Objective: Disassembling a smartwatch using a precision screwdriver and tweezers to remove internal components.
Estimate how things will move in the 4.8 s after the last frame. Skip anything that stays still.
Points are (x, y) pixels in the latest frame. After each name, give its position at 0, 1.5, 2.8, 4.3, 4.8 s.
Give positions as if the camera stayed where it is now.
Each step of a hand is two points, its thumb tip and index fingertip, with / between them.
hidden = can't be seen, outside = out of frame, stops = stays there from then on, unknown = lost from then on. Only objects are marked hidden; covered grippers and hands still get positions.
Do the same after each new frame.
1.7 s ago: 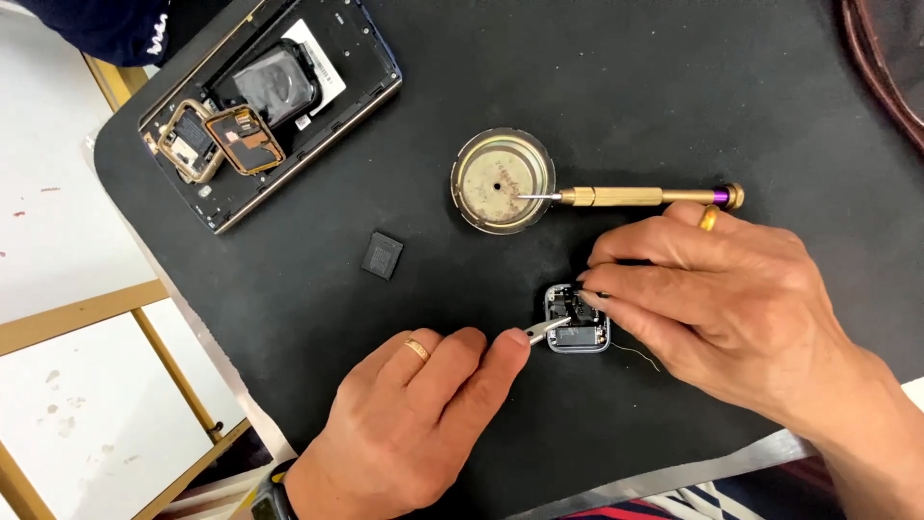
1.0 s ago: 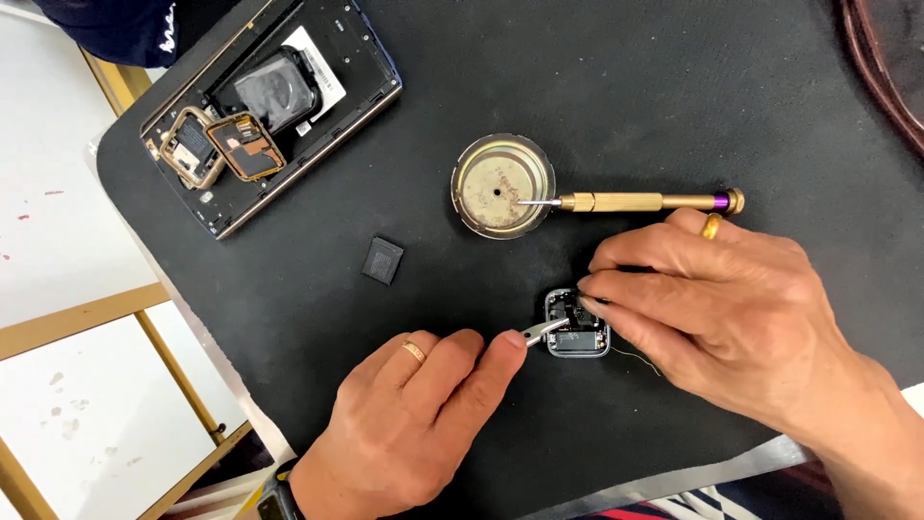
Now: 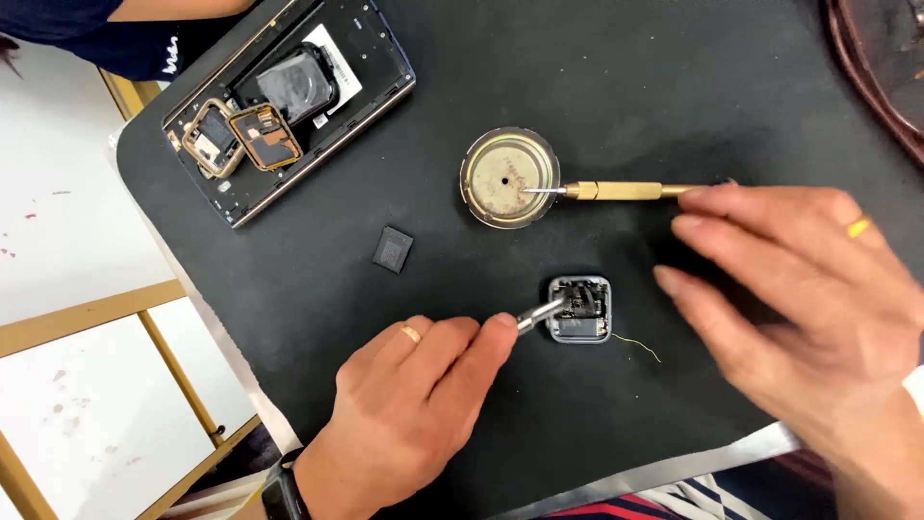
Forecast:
curved metal tweezers: (520, 324) (478, 308) (542, 345) (542, 334) (544, 332)
left hand: (489, 338)/(504, 321) (483, 329)/(476, 291) (526, 359)/(530, 335) (514, 354)/(530, 333) (515, 349)/(531, 331)
right hand: (668, 271)/(686, 221) (605, 278)/(603, 258) (720, 309)/(718, 284) (720, 301)/(721, 279) (746, 293)/(762, 268)

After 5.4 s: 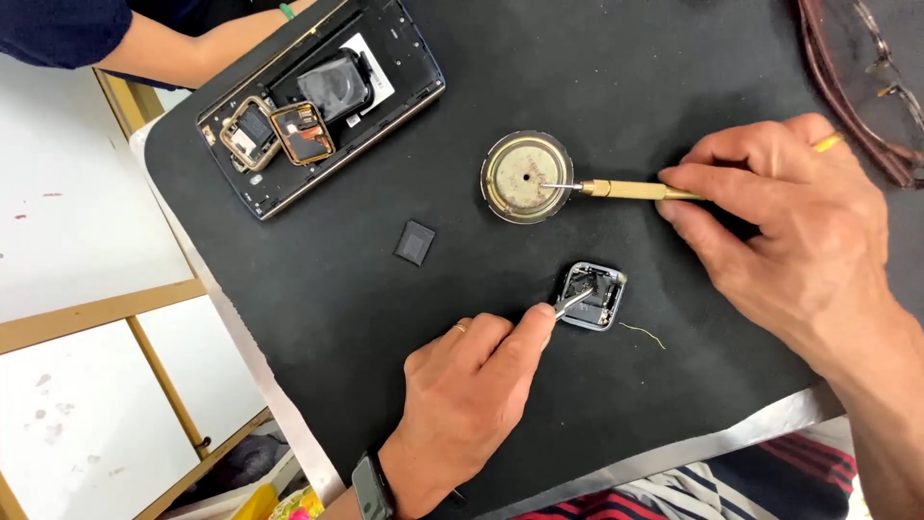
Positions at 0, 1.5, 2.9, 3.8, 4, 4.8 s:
curved metal tweezers: (554, 312) (554, 309) (548, 327) hidden hidden (541, 326)
gold precision screwdriver: (650, 191) (668, 192) (684, 196) (705, 229) (696, 300) (731, 375)
left hand: (523, 332)/(545, 309) (529, 327)/(543, 307) (554, 212)/(531, 134) (620, 287)/(600, 223) (668, 328)/(673, 318) (533, 327)/(540, 299)
right hand: (681, 206)/(671, 182) (682, 206)/(688, 183) (693, 203)/(694, 189) (747, 241)/(727, 228) (739, 298)/(717, 280) (721, 382)/(738, 348)

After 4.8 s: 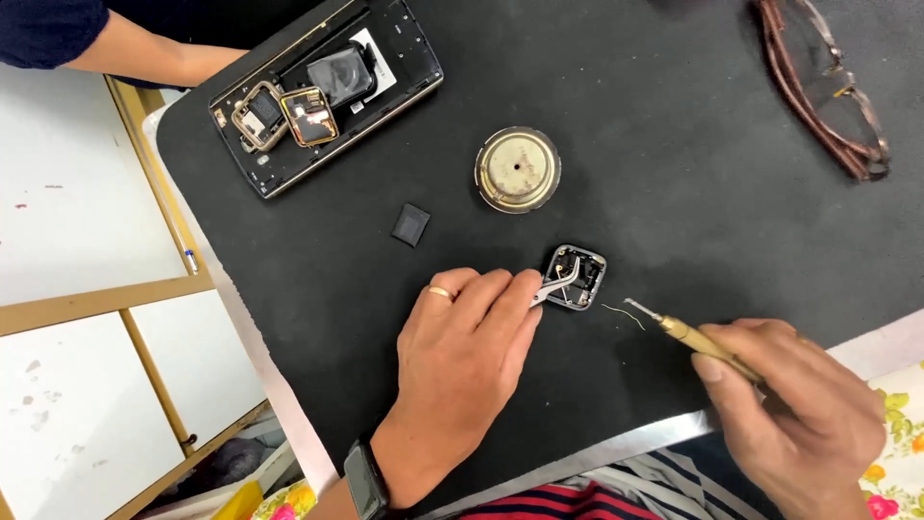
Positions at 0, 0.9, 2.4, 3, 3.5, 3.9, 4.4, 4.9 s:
curved metal tweezers: (536, 296) (481, 336) (411, 329) (403, 404) stops
gold precision screwdriver: (707, 347) (734, 317) (727, 299) (735, 296) (730, 303) (738, 308) (740, 317) (771, 324)
left hand: (528, 302)/(535, 272) (461, 350)/(463, 321) (406, 346)/(399, 381) (450, 308)/(462, 301) (452, 286)/(464, 289) (481, 296)/(460, 307) (475, 297)/(477, 295) (466, 291)/(441, 306)
right hand: (700, 358)/(714, 326) (735, 336)/(740, 311) (730, 322)/(736, 296) (738, 320)/(744, 291) (734, 325)/(740, 297) (740, 332)/(747, 303) (743, 340)/(744, 315) (772, 348)/(773, 322)

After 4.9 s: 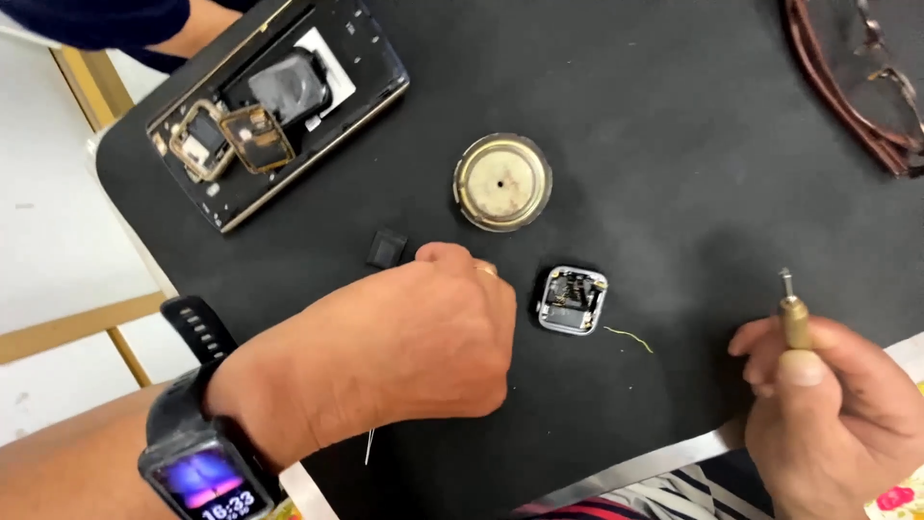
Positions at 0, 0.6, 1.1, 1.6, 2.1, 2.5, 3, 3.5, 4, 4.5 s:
gold precision screwdriver: (797, 332) (798, 319) (792, 318) (792, 319) (787, 320) (785, 319) (787, 324) (783, 321) (785, 322) (777, 323)
left hand: (454, 310)/(427, 328) (527, 333)/(528, 332) (550, 313)/(572, 299) (565, 293)/(547, 284) (579, 279)/(550, 291) (577, 286)/(551, 297) (570, 300)/(579, 293) (566, 295)/(556, 282) (584, 278)/(550, 276) (564, 313)/(561, 313)
right hand: (797, 358)/(799, 330) (801, 345)/(798, 317) (794, 347)/(793, 314) (792, 346)/(790, 314) (788, 344)/(789, 313) (787, 346)/(787, 313) (788, 351)/(785, 319) (785, 352)/(787, 317) (784, 352)/(786, 315) (779, 352)/(779, 319)

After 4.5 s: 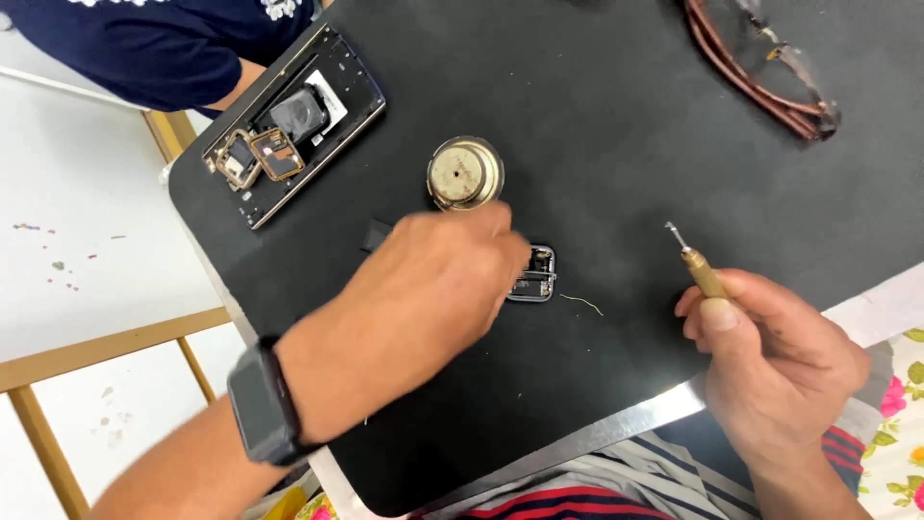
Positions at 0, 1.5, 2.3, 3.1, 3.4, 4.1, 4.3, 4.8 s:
curved metal tweezers: hidden (464, 312) (479, 281) (483, 294) (489, 293) (491, 296) (496, 291) (501, 277)
gold precision screwdriver: (709, 285) (717, 273) (717, 283) (719, 286) stops
left hand: (502, 274)/(500, 275) (457, 318)/(466, 295) (464, 290)/(472, 270) (462, 300)/(473, 263) (461, 302)/(478, 260) (458, 308)/(479, 267) (461, 301)/(481, 261) (468, 287)/(481, 250)
right hand: (713, 311)/(710, 281) (722, 300)/(719, 271) (721, 308)/(720, 277) (722, 312)/(720, 281) (722, 309)/(721, 281) (728, 312)/(730, 283) stops

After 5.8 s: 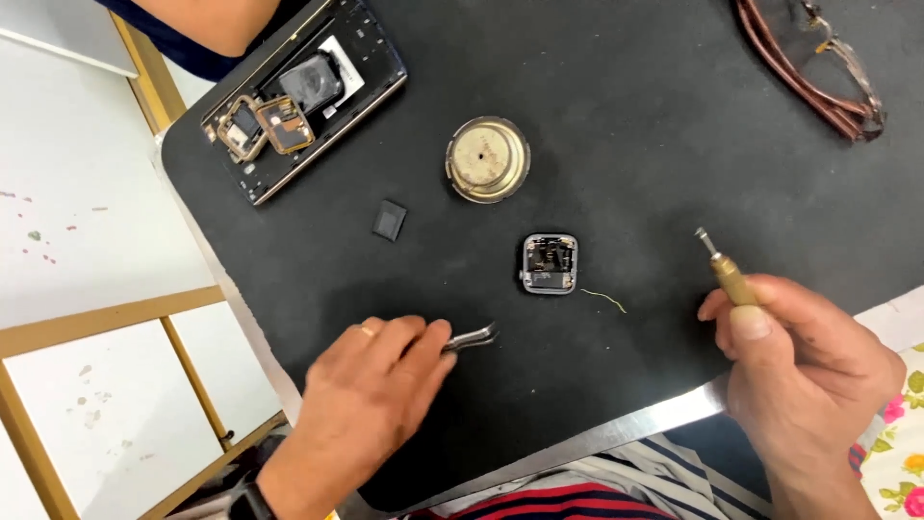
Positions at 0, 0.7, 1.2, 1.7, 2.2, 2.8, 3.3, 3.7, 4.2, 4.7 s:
curved metal tweezers: (455, 342) hidden hidden hidden hidden hidden hidden hidden (479, 332) (479, 332)
gold precision screwdriver: (739, 290) (722, 315) (732, 307) (766, 280) (780, 280) (785, 280) (779, 278) (782, 275) (788, 284) (703, 303)
open silver smartwatch case: (550, 264) (550, 264) (555, 272) stops
left hand: (446, 357)/(443, 320) (539, 287)/(541, 207) (549, 294)/(546, 229) (549, 293)/(560, 226) (560, 274)/(558, 227) (545, 242)/(542, 245) (554, 236)/(515, 269) (551, 227)/(521, 263) (556, 225)/(519, 261) (551, 232)/(536, 260)
right hand: (745, 318)/(739, 290) (726, 339)/(727, 304) (770, 345)/(762, 310) (787, 313)/(797, 283) (803, 310)/(812, 285) (798, 314)/(813, 280) (814, 302)/(808, 278) (818, 301)/(816, 273) (818, 306)/(823, 278) (721, 314)/(736, 298)

